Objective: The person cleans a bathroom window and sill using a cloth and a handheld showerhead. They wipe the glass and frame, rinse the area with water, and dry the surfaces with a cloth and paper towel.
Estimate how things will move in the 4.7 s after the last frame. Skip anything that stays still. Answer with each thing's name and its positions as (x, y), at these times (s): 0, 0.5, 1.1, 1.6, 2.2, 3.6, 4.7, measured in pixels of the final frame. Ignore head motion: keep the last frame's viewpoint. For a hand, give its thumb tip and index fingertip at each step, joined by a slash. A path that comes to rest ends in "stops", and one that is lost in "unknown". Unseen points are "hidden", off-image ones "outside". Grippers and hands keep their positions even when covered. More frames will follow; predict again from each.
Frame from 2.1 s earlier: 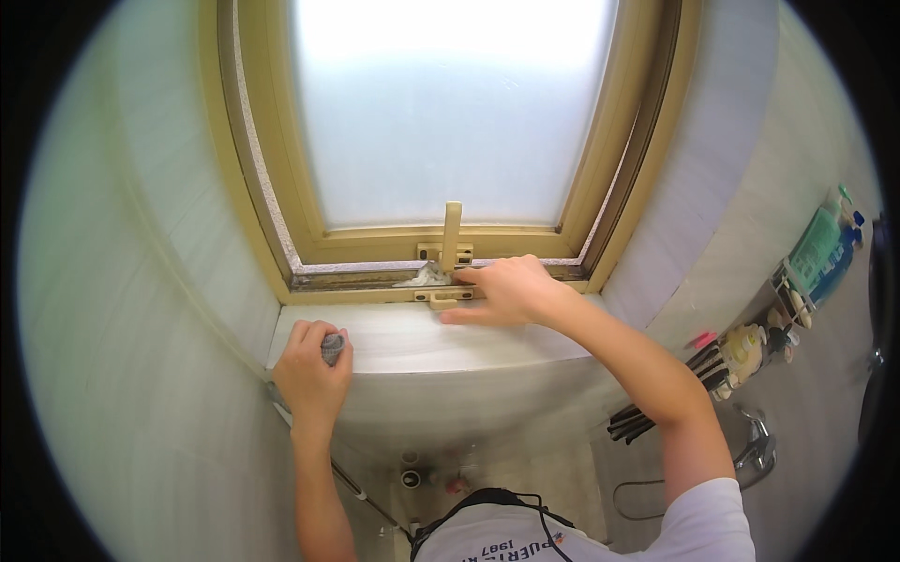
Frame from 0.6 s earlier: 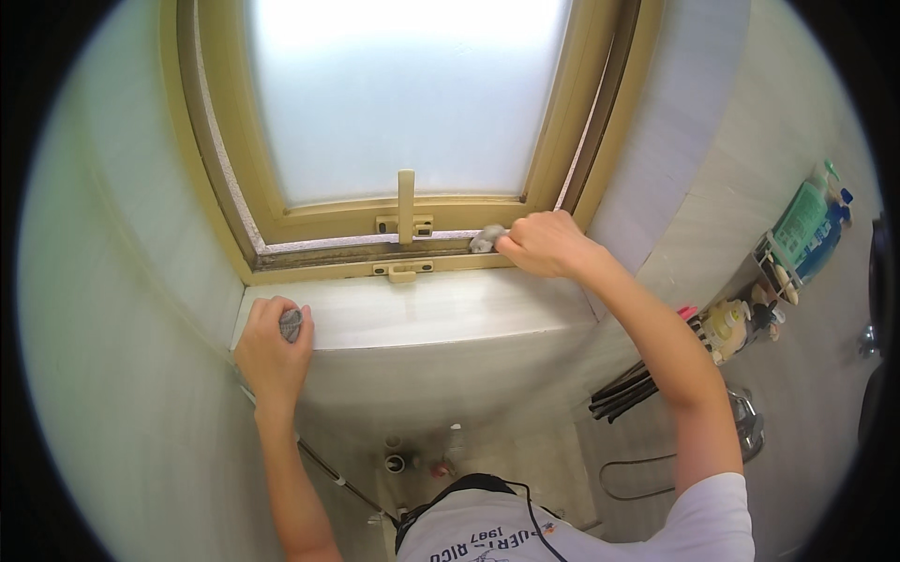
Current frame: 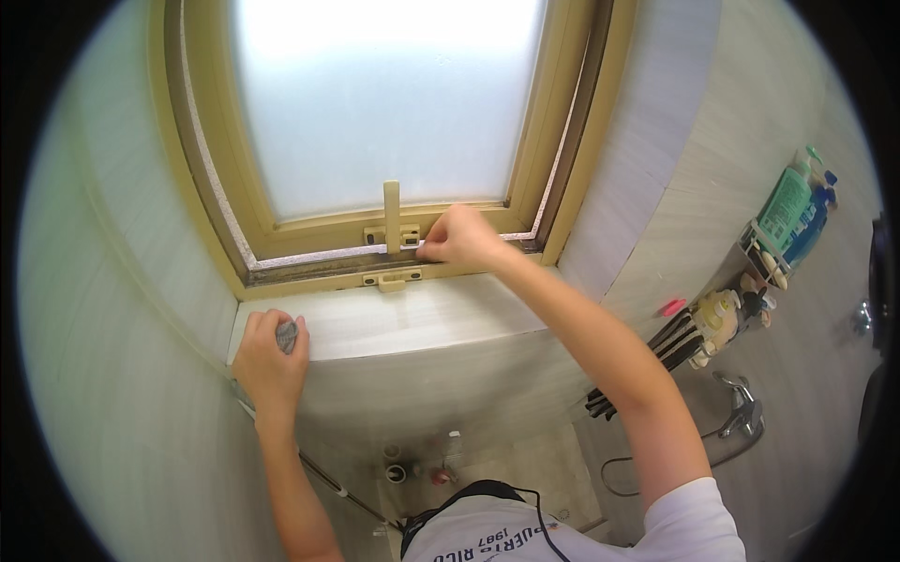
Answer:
gray cloth: (285, 336) (287, 336) (290, 333) (291, 333) (288, 332) outside outside
dirty crumpled paper towel: (420, 253) hidden hidden (419, 255) hidden (421, 516) hidden
left hand: (298, 322)/(286, 327) (296, 323)/(286, 328) (300, 322)/(291, 327) (300, 320)/(290, 325) (297, 324)/(286, 325) outside unknown
right hand: (423, 257)/(431, 251) (518, 232)/(517, 230) (487, 237)/(491, 232) (429, 257)/(425, 249) (525, 224)/(527, 231) (420, 512)/(413, 504) outside

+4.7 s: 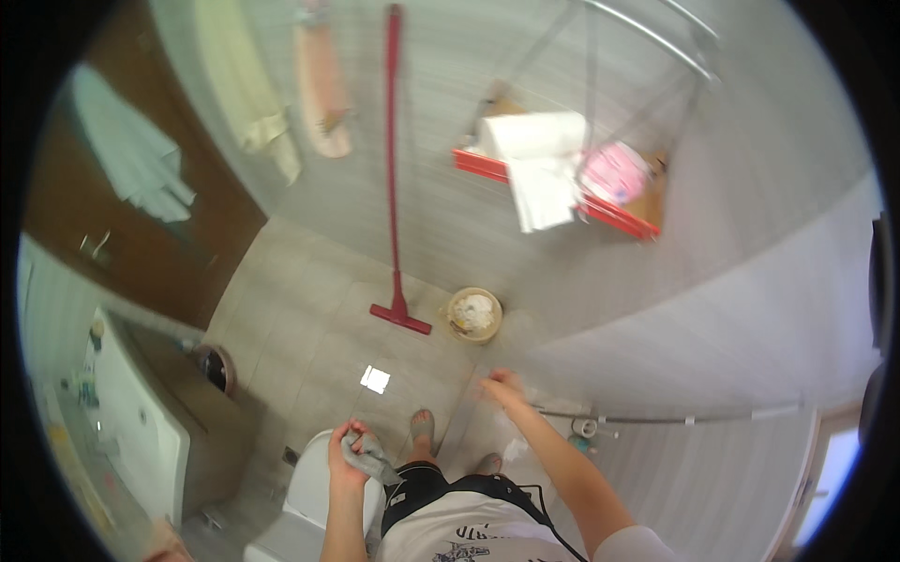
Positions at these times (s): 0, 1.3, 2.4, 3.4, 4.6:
gray cloth: (368, 458) (362, 511) outside (707, 495) (719, 483)
white paper towel: (543, 194) (289, 456) (560, 528) (733, 510) (755, 559)
left hand: (347, 424)/(351, 427) (320, 494)/(325, 489) outside (719, 499)/(718, 498) (724, 498)/(722, 498)
right hand: (478, 380)/(482, 380) (519, 423)/(520, 419) outside (779, 516)/(788, 509) (784, 546)/(783, 547)

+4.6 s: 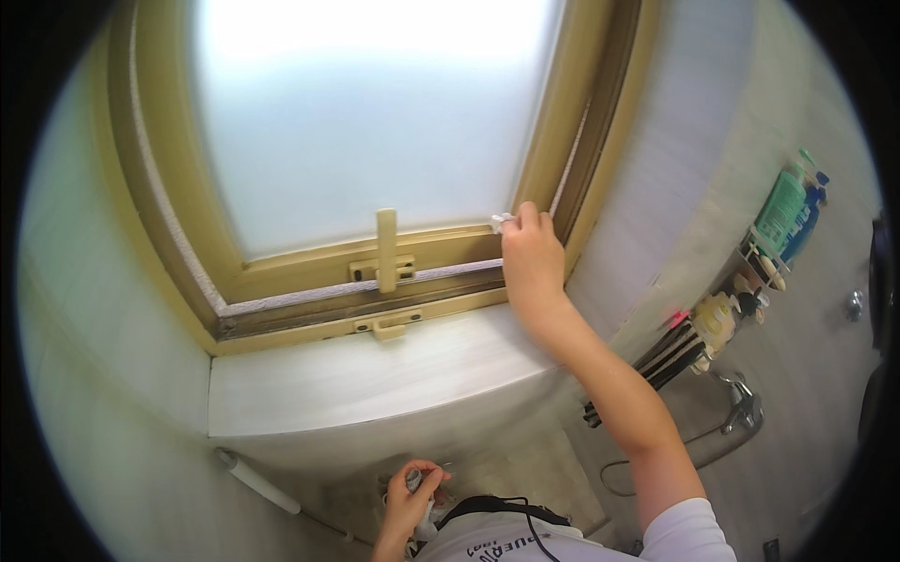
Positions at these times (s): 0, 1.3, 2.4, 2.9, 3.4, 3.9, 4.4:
gray cloth: (423, 513) (416, 526) (411, 517) (425, 522) (428, 526) (426, 535) (472, 548)
white paper towel: (502, 222) (347, 338) (389, 366) (532, 333) (547, 292) (636, 236) (572, 319)
left hand: (439, 471)/(439, 472) (421, 478)/(421, 478) (415, 471)/(413, 472) (432, 478)/(430, 478) (438, 480)/(437, 481) (437, 488)/(437, 488) (484, 502)/(483, 502)
right hand: (512, 233)/(514, 234) (380, 346)/(376, 338) (386, 394)/(392, 355) (556, 348)/(559, 323) (559, 310)/(558, 305) (665, 271)/(649, 251) (579, 345)/(581, 330)

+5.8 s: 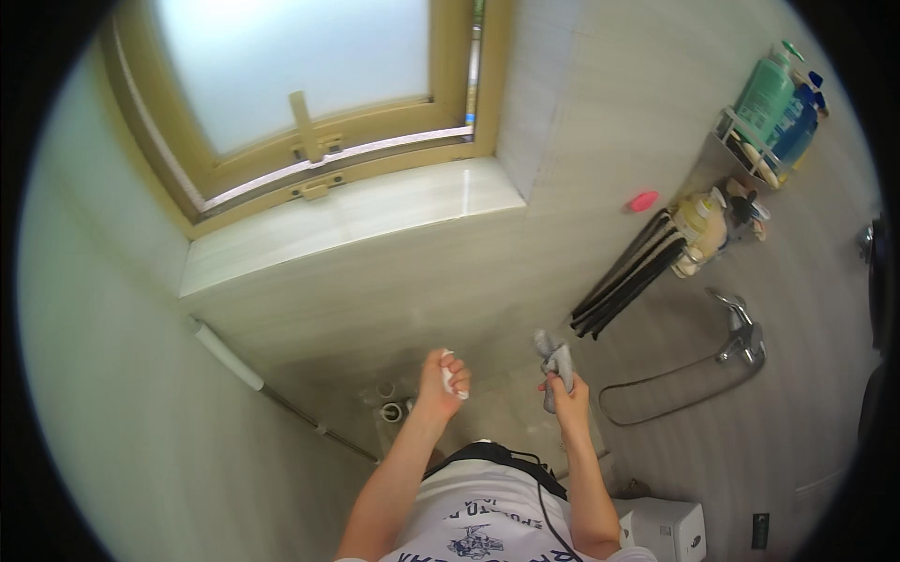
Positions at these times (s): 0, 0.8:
left hand: (444, 349)/(443, 362) (442, 369)/(457, 376)
right hand: (549, 375)/(546, 373) (567, 367)/(564, 383)

